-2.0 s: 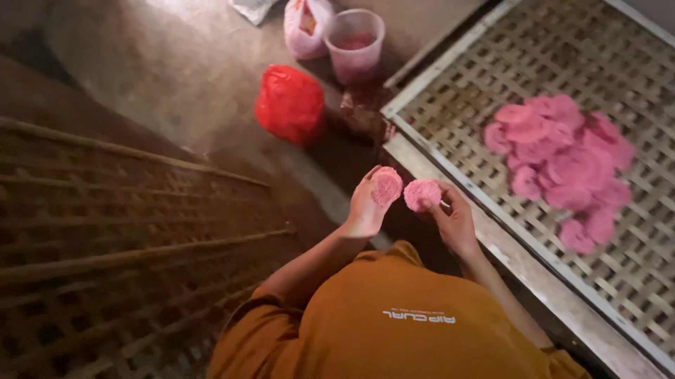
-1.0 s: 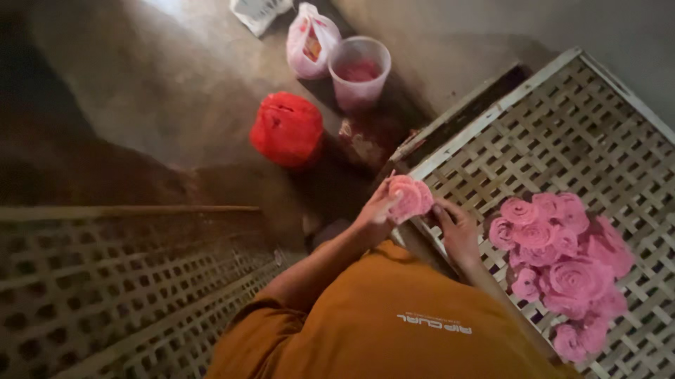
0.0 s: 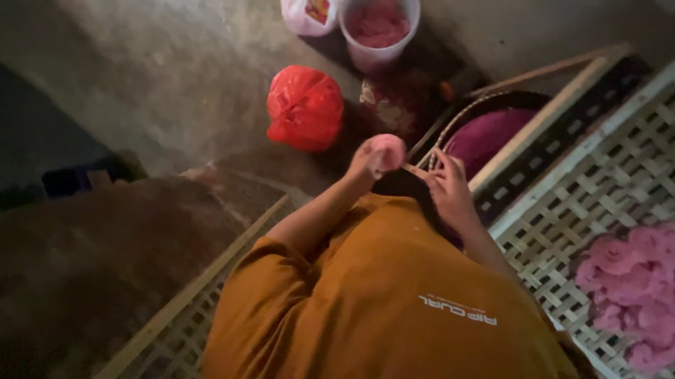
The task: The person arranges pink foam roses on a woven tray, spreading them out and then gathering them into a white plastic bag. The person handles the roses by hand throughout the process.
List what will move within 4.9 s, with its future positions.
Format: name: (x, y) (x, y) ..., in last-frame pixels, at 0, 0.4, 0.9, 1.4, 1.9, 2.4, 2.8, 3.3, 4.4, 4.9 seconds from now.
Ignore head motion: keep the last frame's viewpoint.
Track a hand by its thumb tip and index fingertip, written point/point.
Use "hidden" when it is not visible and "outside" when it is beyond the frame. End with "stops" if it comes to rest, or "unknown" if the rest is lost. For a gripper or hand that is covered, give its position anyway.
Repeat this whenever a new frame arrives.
small stack of pink foam roses: (386, 152) (312, 159) (310, 125) (335, 44) (509, 253) outside outside outside outside outside
left hand: (386, 144)/(396, 144) (312, 148)/(310, 141) (316, 132)/(318, 119) (341, 80)/(348, 59) (455, 247)/(475, 225) outside outside outside outside/(553, 375) (501, 301)/(503, 287)
right hand: (429, 173)/(438, 149) (428, 205)/(428, 192) (417, 208)/(419, 197) (392, 217)/(398, 206) (446, 257)/(478, 248) outside outside outside outside outside

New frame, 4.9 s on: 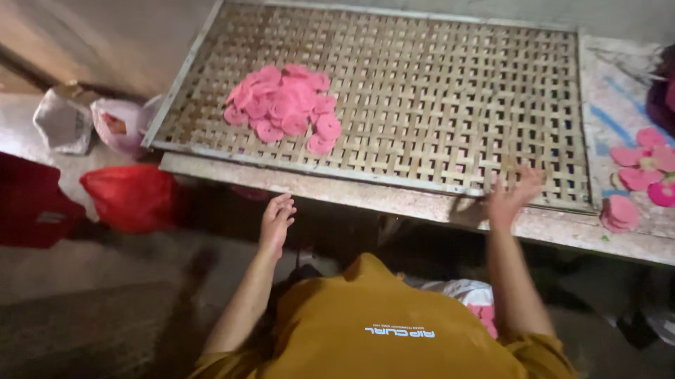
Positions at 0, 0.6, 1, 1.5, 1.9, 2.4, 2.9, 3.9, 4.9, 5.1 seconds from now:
large woven bamboo tray: hidden outside outside outside outside (355, 31) (367, 17) outside outside hidden
left hand: (289, 207)/(290, 198) (310, 175)/(314, 167) (311, 170)/(315, 163) (316, 161)/(322, 155) (303, 167)/(309, 160) (297, 184)/(301, 176) (297, 184)/(299, 178) (263, 113)/(238, 104) (284, 82)/(272, 75) (339, 99)/(333, 92)
right hand: (495, 176)/(521, 165) (391, 178)/(396, 162) (372, 173)/(375, 157) (379, 159)/(390, 152) (459, 97)/(484, 73) (521, 54)/(537, 6) (472, 69)/(493, 38) (443, 171)/(453, 157) (605, 88)/(648, 82) (568, 77)/(583, 68)

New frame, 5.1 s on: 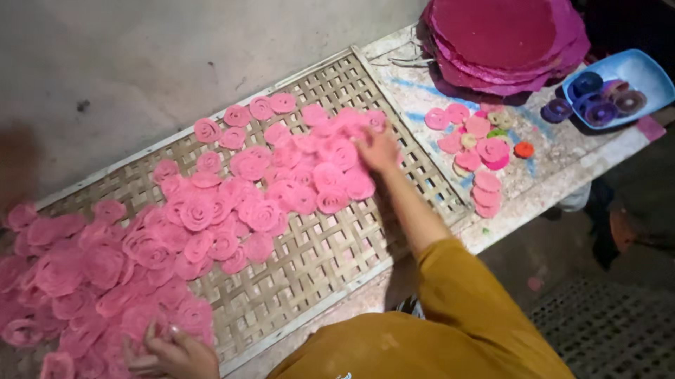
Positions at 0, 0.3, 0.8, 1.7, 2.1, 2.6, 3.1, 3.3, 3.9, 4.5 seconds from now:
left hand: (173, 330)/(162, 327) (244, 271)/(232, 266) (240, 275)/(232, 261) outside outside outside outside outside outside (9, 359)/(3, 343)
right hand: (356, 139)/(361, 124) (314, 181)/(307, 176) (421, 127)/(423, 119) (294, 131)/(307, 112) (226, 142)/(224, 126) (190, 211)/(186, 209) (13, 328)/outside (23, 343)/outside (61, 360)/(25, 358) outside

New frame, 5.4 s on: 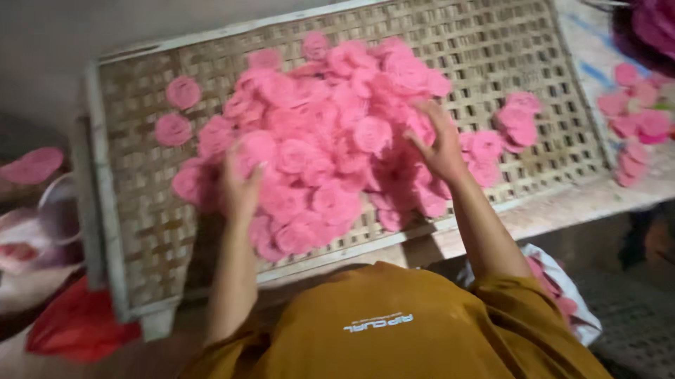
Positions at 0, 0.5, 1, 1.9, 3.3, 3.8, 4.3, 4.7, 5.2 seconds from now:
bunch of pink foam roses: (256, 153) (272, 164) (333, 178) (378, 154) outside stops
handful of pink foam roses: hidden hidden hidden hidden (442, 82) (444, 65) (482, 96) (514, 80) (538, 65)
left hand: (263, 168)/(242, 145) (245, 166)/(240, 152) (301, 172)/(313, 160) (349, 155)/(368, 150) (410, 98)/(405, 85) (377, 94)/(366, 76) (400, 95)/(395, 73) (413, 99)/(399, 81) (473, 91)/(456, 71)
right hand: (412, 135)/(421, 104) (477, 142)/(482, 120) (418, 118)/(437, 79) (389, 168)/(392, 134) (447, 61)/(447, 52) (449, 74)/(437, 53) (481, 105)/(470, 83) (507, 91)/(484, 78) (531, 67)/(515, 58)

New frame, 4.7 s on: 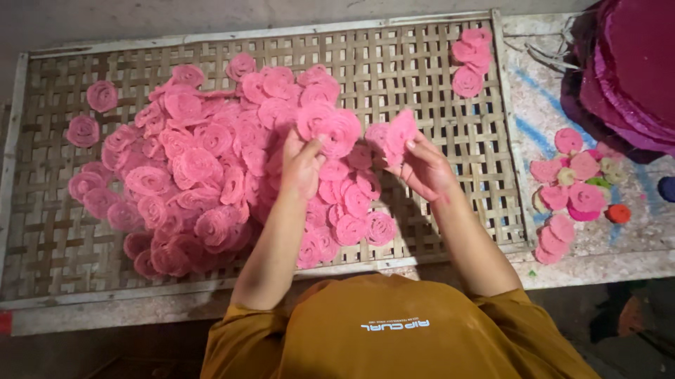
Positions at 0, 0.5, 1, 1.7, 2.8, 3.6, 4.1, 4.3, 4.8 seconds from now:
bunch of pink foam roses: (470, 62) (470, 62) (470, 62) (470, 62) (470, 62) (451, 48) (450, 101) (420, 135) (441, 157)
handful of pink foam roses: (394, 138) (443, 121) (500, 41) (500, 41) (500, 41) hidden hidden hidden hidden
cluster of pink foam roses: hidden hidden hidden hidden (380, 135) (351, 120) (356, 115) (375, 113) (382, 124)
left hand: (323, 136)/(313, 116) (392, 134)/(380, 112) (345, 96)/(342, 53) (328, 41)/(305, 9) (385, 113)/(359, 83) (352, 120)/(342, 107) (353, 119)/(327, 109) (375, 124)/(354, 113) (380, 132)/(353, 114)
right hand: (411, 142)/(397, 124) (458, 116)/(450, 104) (513, 66)/(554, 63) (386, 153)/(385, 134) (457, 63)/(481, 39) (437, 86)/(432, 45) (472, 99)/(459, 73) (432, 123)/(412, 105) (454, 135)/(438, 135)

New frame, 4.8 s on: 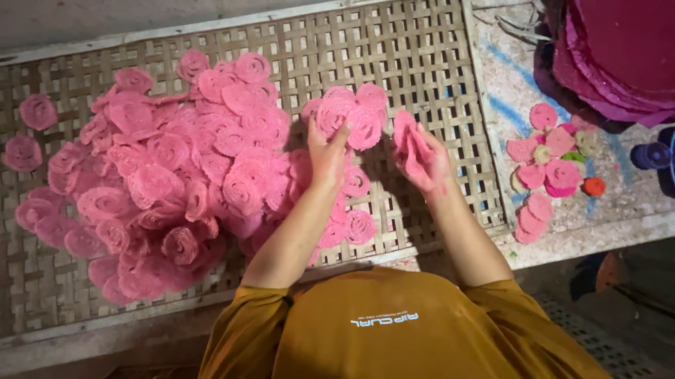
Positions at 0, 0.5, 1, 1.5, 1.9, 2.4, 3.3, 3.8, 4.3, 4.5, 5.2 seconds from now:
bunch of pink foam roses: (411, 149) (407, 141) (423, 98) (447, 53) stops
cluster of pink foam roses: (349, 118) (355, 119) (350, 107) (351, 105) (346, 90) (436, 48) (395, 79) (395, 79) (395, 79) (395, 79) hidden
few overlapping pink foam roses: hidden hidden hidden hidden hidden hidden (339, 209) (351, 221) (368, 209) (379, 199) (417, 74)
left hand: (347, 126)/(319, 107) (350, 121)/(337, 114) (329, 103)/(337, 93) (337, 117)/(335, 91) (342, 101)/(345, 84) (378, 101)/(377, 82) (294, 224)/(294, 188) (290, 196)/(285, 166) (276, 185)/(279, 159) (324, 190)/(319, 164) (328, 236)/(307, 192)
right hand: (423, 127)/(407, 128) (413, 136)/(410, 118) (449, 93)/(436, 86) (379, 123)/(393, 82) (403, 106)/(408, 90) (442, 50)/(462, 33) (322, 193)/(323, 165) (353, 226)/(358, 206) (372, 220)/(379, 195) (383, 209)/(374, 188) (372, 135)/(384, 107)

